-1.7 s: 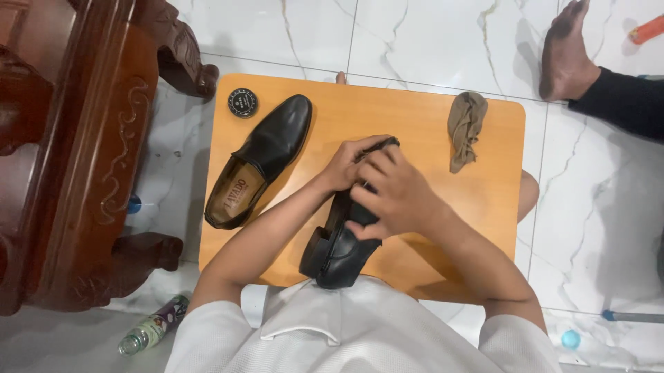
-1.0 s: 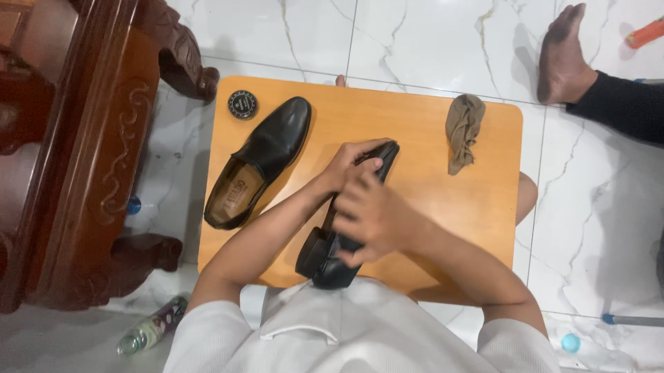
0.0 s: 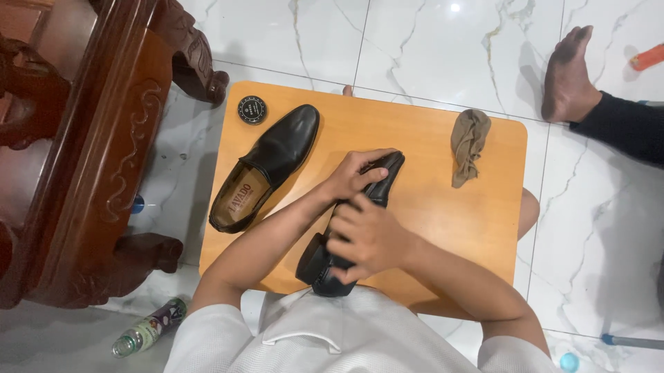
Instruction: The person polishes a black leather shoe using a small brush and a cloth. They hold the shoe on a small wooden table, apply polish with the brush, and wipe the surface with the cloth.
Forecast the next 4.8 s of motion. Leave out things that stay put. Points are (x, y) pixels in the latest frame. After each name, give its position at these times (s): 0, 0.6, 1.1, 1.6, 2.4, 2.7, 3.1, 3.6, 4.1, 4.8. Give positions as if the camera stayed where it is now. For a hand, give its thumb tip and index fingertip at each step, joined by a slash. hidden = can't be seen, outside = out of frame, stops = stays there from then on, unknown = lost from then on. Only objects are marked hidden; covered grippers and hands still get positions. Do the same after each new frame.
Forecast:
black leather shoe with MWC insole: (342, 228) (342, 222) (346, 238) (342, 242) (343, 236) (348, 235) (353, 239) (351, 235) (356, 221) (359, 214)
small black shoe brush: hidden hidden (363, 215) (361, 214) (358, 213) (367, 207) (379, 200) (373, 198) (388, 186) (387, 165)
left hand: (386, 171)/(397, 153) (388, 174)/(399, 155) (384, 170)/(398, 154) (384, 179)/(398, 161) (380, 171)/(391, 154) (386, 176)/(399, 143) (385, 172)/(400, 144) (373, 168)/(386, 151) (360, 168)/(369, 141) (361, 157)/(368, 145)
right hand: (329, 270)/(341, 245) (327, 265)/(336, 246) (340, 232)/(357, 204) (340, 231)/(358, 209) (333, 236)/(351, 211) (338, 215)/(358, 187) (355, 210)/(371, 185) (344, 208)/(363, 183) (362, 194)/(381, 178) (386, 170)/(400, 152)

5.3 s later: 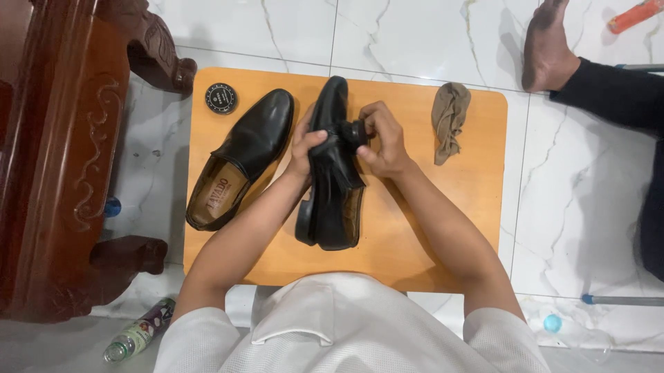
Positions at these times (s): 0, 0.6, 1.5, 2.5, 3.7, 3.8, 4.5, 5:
black leather shoe with MWC insole: (332, 168) (328, 160) (333, 158) (333, 154) (355, 143) stops
small black shoe brush: (356, 133) (355, 128) (372, 100) (367, 101) (395, 108) (396, 105) (398, 96) (399, 100)
left hand: (326, 134)/(331, 104) (314, 116)/(325, 112) (331, 121)/(336, 117) (322, 119)/(329, 111) (353, 108)/(359, 105) (353, 108)/(359, 105) (356, 108)/(361, 104) (356, 112)/(367, 102)
right hand: (359, 151)/(367, 135) (346, 144)/(360, 108) (366, 113)/(383, 93) (367, 106)/(378, 78) (399, 117)/(408, 87) (400, 112)/(408, 84) (402, 105)/(408, 80) (408, 111)/(408, 82)

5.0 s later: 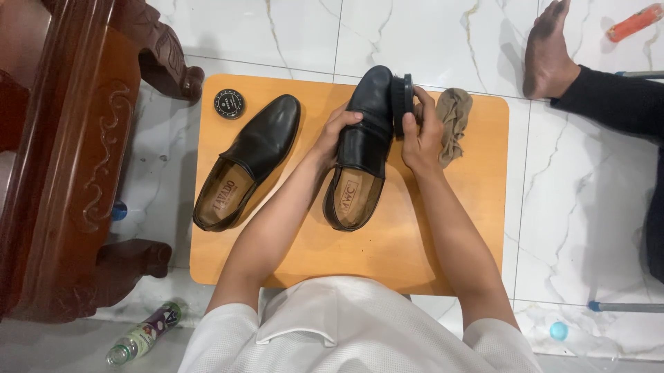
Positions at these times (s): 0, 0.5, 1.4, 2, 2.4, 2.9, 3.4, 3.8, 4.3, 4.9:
small black shoe brush: (403, 104) (403, 101) (396, 111) (400, 116) (398, 121) (404, 113) (404, 116) (406, 111) (397, 129) (389, 126)
left hand: (360, 116)/(370, 106) (361, 117)/(372, 106) (361, 115)/(370, 102) (360, 116)/(369, 104) (359, 116)/(370, 102) (360, 120)/(371, 108) (361, 120)/(372, 107) (361, 121)/(374, 104) (359, 121)/(370, 103) (344, 107)/(348, 80)
right hand: (412, 113)/(411, 86) (412, 114)/(414, 83) (387, 126)/(404, 87) (392, 129)/(406, 98) (396, 131)/(405, 101) (411, 127)/(412, 102) (411, 124)/(410, 93) (405, 116)/(412, 93) (393, 142)/(398, 103) (387, 142)/(387, 105)

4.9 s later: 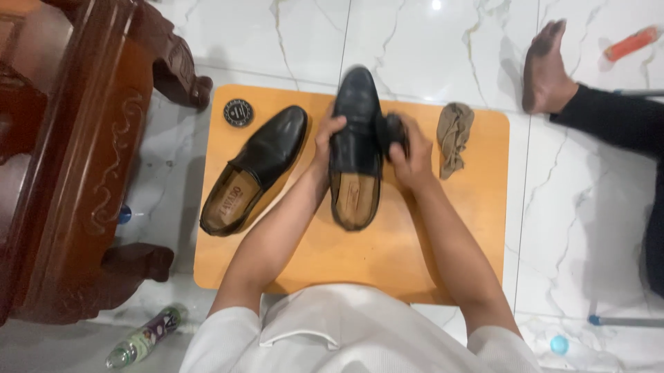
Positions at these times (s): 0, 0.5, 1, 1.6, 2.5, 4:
black leather shoe with MWC insole: (356, 148) (361, 135) (357, 126) stops
left hand: (349, 116)/(353, 90) (342, 107)/(360, 106) (348, 105)/(369, 93) (338, 108)/(368, 98) (335, 107)/(369, 103) (332, 106)/(360, 94)
right hand: (390, 149)/(390, 114) (403, 140)/(405, 107) (393, 145)/(401, 111) (392, 142)/(400, 119) (401, 146)/(396, 123) (394, 137)/(393, 123)

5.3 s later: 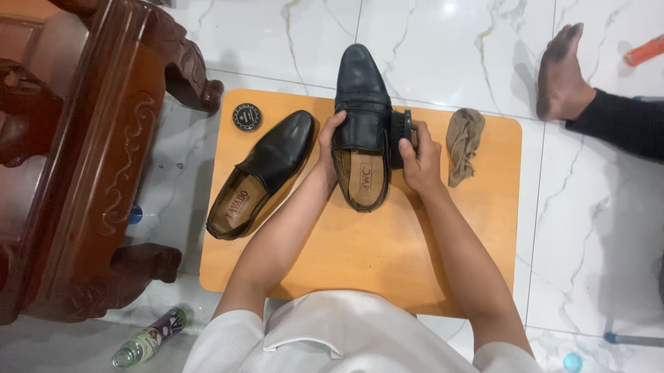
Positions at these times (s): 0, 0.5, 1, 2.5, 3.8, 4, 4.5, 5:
left hand: (340, 111)/(366, 99) (337, 108)/(364, 108) (353, 103)/(382, 109) (337, 114)/(367, 106) (348, 111)/(374, 105) (346, 118)/(381, 116) (349, 107)/(377, 114) (356, 112)/(374, 114)
right hand: (403, 139)/(402, 129) (405, 138)/(402, 127) (409, 140)/(399, 128) (408, 144)/(395, 129) (413, 145)/(403, 118) (417, 143)/(402, 120) (408, 147)/(402, 124) (400, 150)/(409, 120)

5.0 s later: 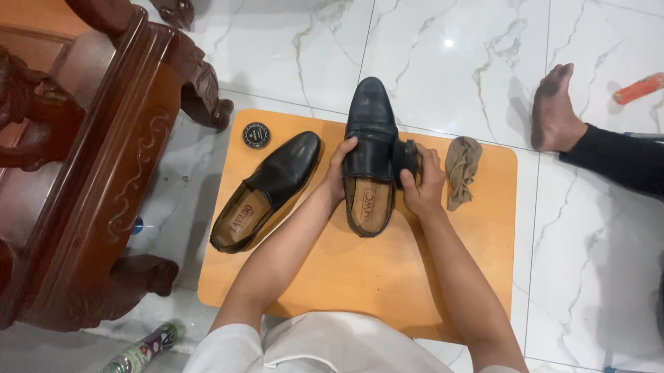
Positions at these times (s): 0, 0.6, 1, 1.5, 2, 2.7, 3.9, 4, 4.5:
black leather shoe with MWC insole: (370, 156) (370, 161) (370, 162) (372, 162) (373, 165) (376, 168) (366, 185) (367, 187) (371, 197)
small black shoe brush: (406, 161) (403, 167) (405, 159) (407, 159) (409, 158) (410, 150) (391, 104) stops
left hand: (359, 135)/(376, 138) (354, 131)/(367, 137) (357, 129)/(374, 137) (358, 130)/(375, 139) (362, 142)/(376, 142) (367, 151)/(374, 140) (352, 149)/(389, 157) (352, 151)/(387, 155) (367, 161)/(386, 144)
right hand: (401, 171)/(409, 144) (400, 183)/(403, 148) (403, 164)/(410, 144) (409, 163)/(409, 143) (411, 161)/(406, 146) (409, 160)/(413, 130) (406, 103)/(412, 107) (394, 114)/(398, 110) (402, 101)/(399, 70)

